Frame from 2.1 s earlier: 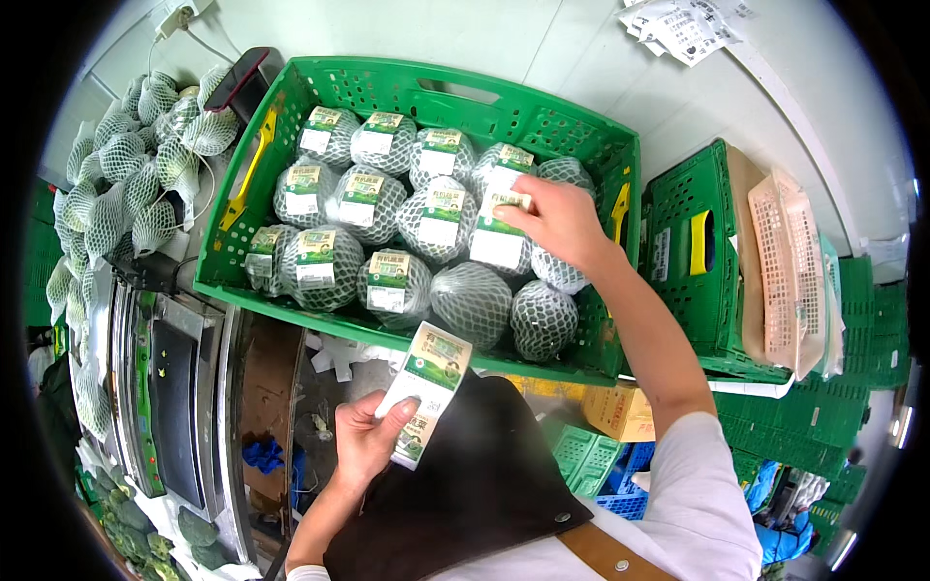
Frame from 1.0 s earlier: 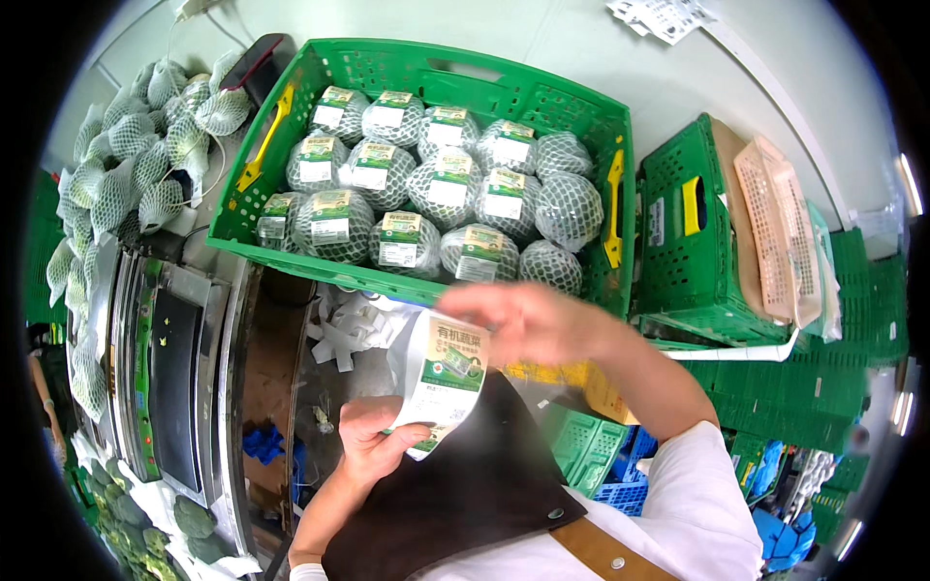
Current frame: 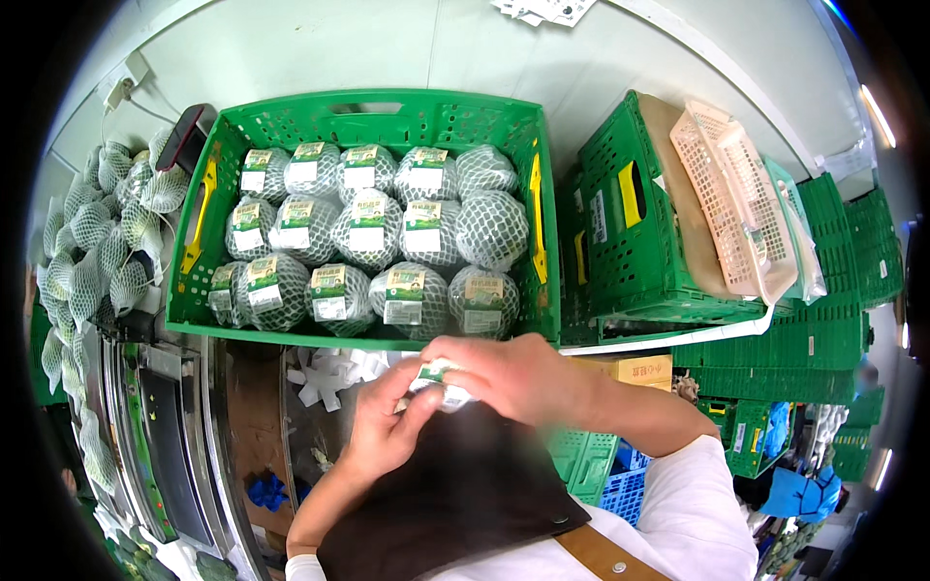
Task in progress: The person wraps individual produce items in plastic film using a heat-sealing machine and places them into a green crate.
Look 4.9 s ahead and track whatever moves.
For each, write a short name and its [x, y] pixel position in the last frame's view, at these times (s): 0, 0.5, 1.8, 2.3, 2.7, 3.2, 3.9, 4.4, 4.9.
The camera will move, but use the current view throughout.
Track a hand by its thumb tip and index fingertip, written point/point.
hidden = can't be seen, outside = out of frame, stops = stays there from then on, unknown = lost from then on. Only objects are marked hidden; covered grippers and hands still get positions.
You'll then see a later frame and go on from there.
green crate of wrapped broccoli: [366, 225] [366, 225] [366, 225] [366, 225] [366, 225] [374, 236] [443, 278] [484, 482] outside
strip of product labels: [433, 385] [425, 339] [301, 384] [229, 379] [237, 367] [221, 369] hidden hidden hidden
green and white sticker label: [423, 227] [423, 227] [423, 227] [423, 227] [423, 227] [427, 231] [434, 294] [479, 525] outside
green and white sticker label: [404, 296] [404, 296] [404, 296] [404, 296] [404, 296] [411, 301] [396, 390] [416, 548] outside
green and white sticker label: [482, 305] [482, 305] [482, 305] [482, 305] [482, 305] [486, 308] [478, 409] outside outside
green and white sticker label: hidden [493, 213] [490, 220] [490, 220] [490, 220] [502, 224] [513, 323] [507, 563] outside
left hand: [443, 385]/[439, 377] [410, 371]/[412, 359] [321, 401]/[315, 375] [237, 440]/[224, 432] [216, 425]/[215, 419] [178, 229]/[185, 225] [255, 188]/[254, 207] [353, 359]/[340, 371] [604, 561]/[588, 562]
right hand: [447, 394]/[441, 362] [487, 226]/[494, 172] [313, 377]/[295, 357] [214, 357]/[226, 355] [219, 349]/[250, 345] [558, 227]/[585, 212] [571, 353]/[574, 353] outside outside

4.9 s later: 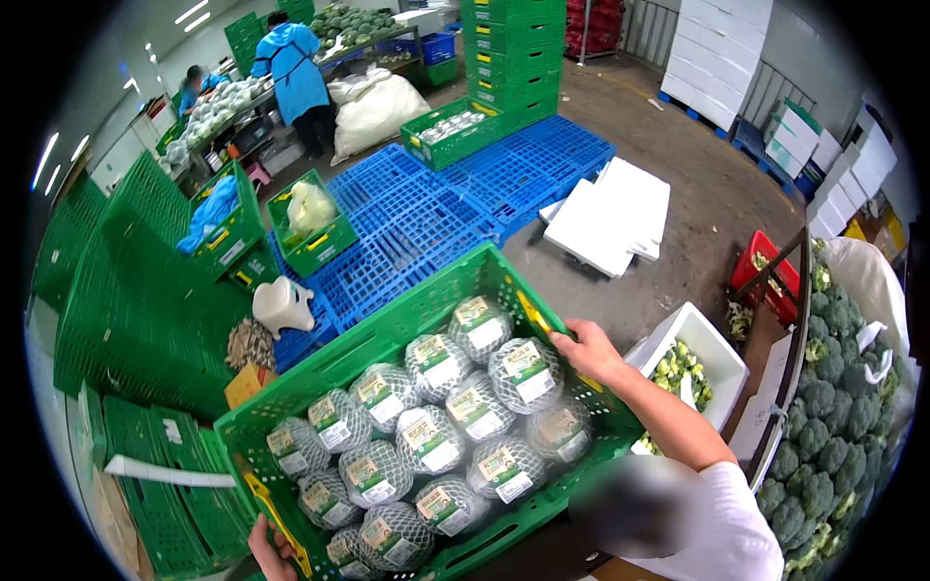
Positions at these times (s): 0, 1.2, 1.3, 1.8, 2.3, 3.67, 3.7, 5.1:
green crate of wrapped broccoli: [429, 428] [445, 119] [441, 112] [440, 115] [449, 128] [452, 123] [452, 123] hidden
green and white sticker label: [475, 413] [472, 104] [466, 99] [459, 102] [433, 113] [433, 113] [433, 113] hidden
green and white sticker label: [504, 474] [488, 149] [481, 140] [477, 137] [470, 134] [470, 134] [470, 134] hidden
green and white sticker label: [565, 434] [516, 121] [508, 114] [494, 113] [434, 135] [434, 135] [434, 135] hidden
green and white sticker label: [527, 372] [503, 102] [495, 97] [480, 99] [420, 123] [420, 123] [420, 123] hidden
left hand: [258, 515]/[272, 526] [358, 120]/[358, 125] [359, 113]/[359, 118] [376, 118]/[378, 120] [405, 120]/[405, 124] [453, 120]/[449, 136] [453, 119]/[449, 135] [549, 207]/[547, 209]
right hand: [554, 336]/[556, 339] [513, 86]/[515, 89] [504, 81]/[505, 85] [486, 86]/[487, 89] [479, 82]/[479, 84] [504, 104]/[498, 107] [504, 103]/[498, 107] [356, 279]/[360, 282]

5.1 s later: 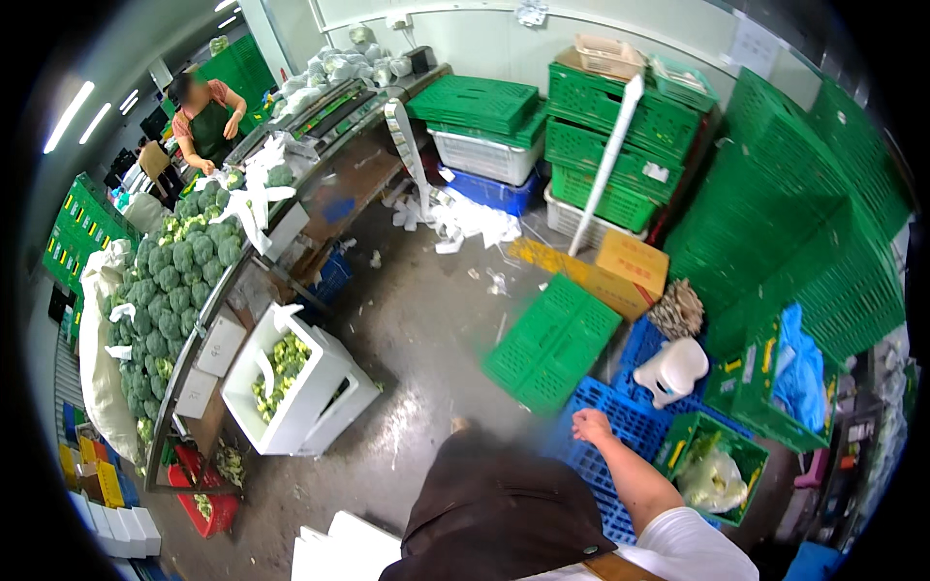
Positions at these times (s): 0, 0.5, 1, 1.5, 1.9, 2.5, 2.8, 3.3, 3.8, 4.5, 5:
left hand: [393, 555]/[397, 555] [358, 290]/[360, 292] [367, 227]/[369, 231] [424, 127]/[426, 129] [451, 109]/[452, 108] [444, 89]/[442, 89] [442, 116]/[448, 116] [430, 88]/[435, 88] [415, 88]/[419, 84] [410, 78]/[423, 70] [418, 81]/[424, 76]
right hand: [575, 417]/[573, 419] [509, 337]/[507, 340] [465, 165]/[466, 165] [474, 95]/[477, 95] [480, 101]/[489, 101] [481, 88]/[477, 83] [473, 112]/[479, 113] [499, 96]/[504, 96] [505, 91]/[508, 89] [536, 89]/[544, 79] [534, 81]/[538, 68]

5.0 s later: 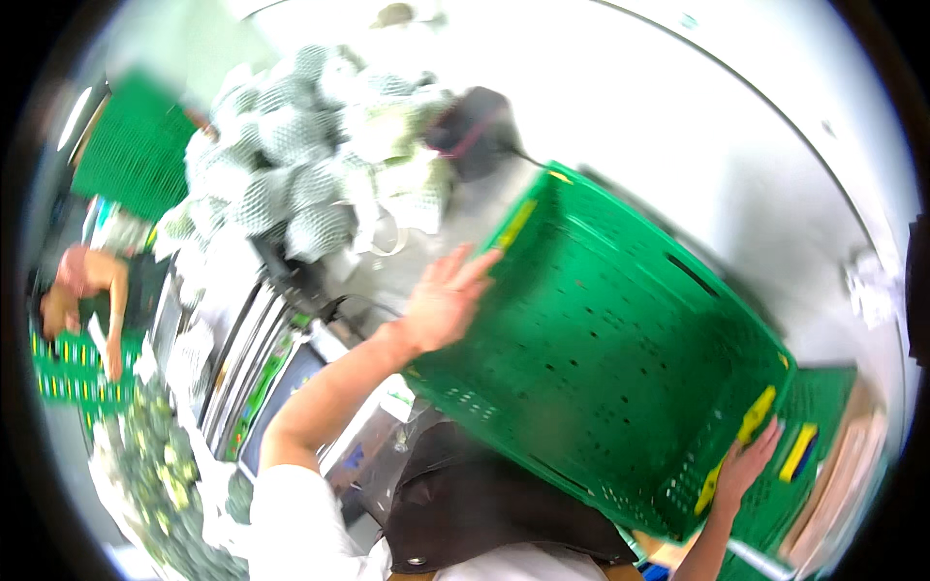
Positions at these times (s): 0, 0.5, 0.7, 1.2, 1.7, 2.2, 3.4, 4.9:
broccoli in white foam net: [190, 356] [190, 356] [190, 356] [190, 356] [264, 444] [299, 458] [324, 495] [535, 261]
left hand: [470, 310]/[488, 280] [235, 423]/[230, 416] [209, 449]/[202, 431] [162, 430]/[160, 423] [241, 456]/[259, 446] [263, 486]/[273, 496] [299, 438]/[322, 475] [217, 435]/[216, 426]
right hand: [748, 444]/[777, 419] [365, 395]/[360, 389] [256, 353]/[244, 351] [188, 345]/[172, 323] [244, 427]/[272, 426] [299, 406]/[310, 425] [397, 473]/[396, 452] [257, 354]/[249, 357]

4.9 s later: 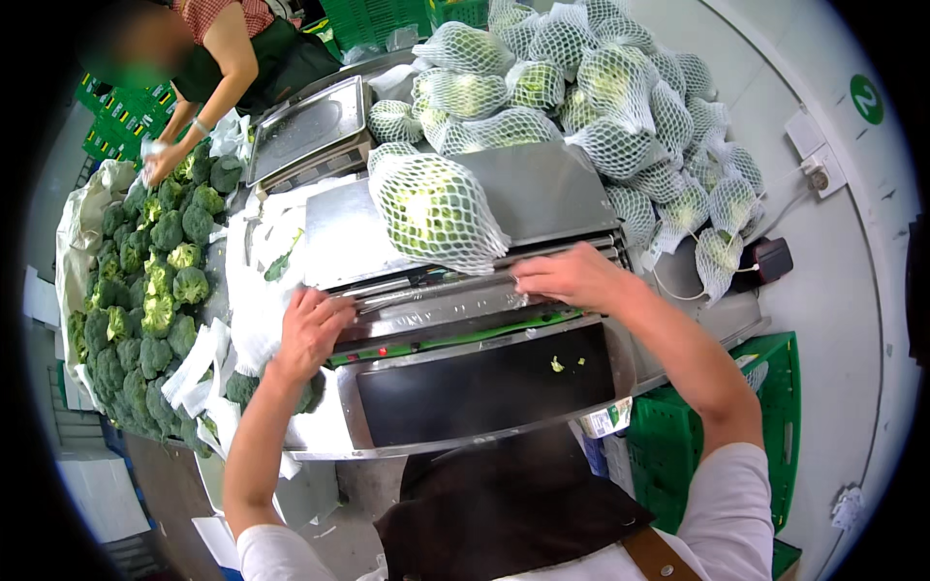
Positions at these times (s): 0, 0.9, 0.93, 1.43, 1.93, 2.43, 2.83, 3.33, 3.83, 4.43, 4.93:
broccoli in white foam net: [433, 209] [468, 387] [466, 390] [487, 448] [499, 515] [586, 542] [737, 431] [740, 423] stops
broccoli in white foam net: hidden [472, 199] [472, 199] [472, 199] [472, 199] [472, 199] [472, 199] [472, 199] [394, 228] [405, 206] [434, 334]
left hand: [341, 324]/[353, 313] [413, 416]/[411, 390] [411, 413]/[410, 393] [391, 441]/[396, 459] [468, 451]/[450, 462] [647, 479]/[642, 525] [714, 454]/[722, 417] [351, 346]/[348, 324] [378, 259]/[340, 222] [280, 319]/[289, 316] [405, 359]/[390, 298]
right hand: [539, 292]/[523, 286] [522, 376]/[504, 379] [525, 390]/[510, 385] [591, 410]/[594, 434] [501, 494]/[484, 483] [609, 482]/[585, 478] [742, 453]/[749, 428] [753, 366]/[765, 351] [408, 228]/[411, 167] [554, 272]/[549, 258] [481, 357]/[482, 305]

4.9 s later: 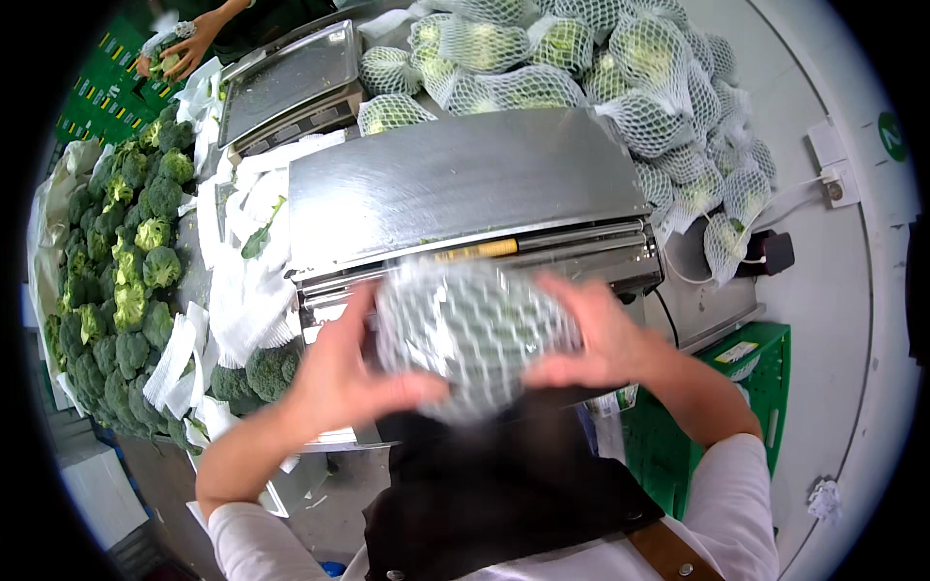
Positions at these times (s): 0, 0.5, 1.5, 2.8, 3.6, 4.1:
broccoli in white foam net: [468, 338] [503, 420] [546, 532] [734, 424] hidden hidden
left hand: [440, 374]/[404, 287] [406, 443]/[412, 462] [511, 440]/[493, 451] [634, 418]/[632, 408] [339, 309]/[361, 282] [331, 298]/[311, 276]
right hand: [525, 364]/[516, 296] [566, 447]/[568, 437] [509, 492]/[501, 493] [736, 423]/[744, 433] [587, 259]/[566, 250] [577, 205]/[563, 205]

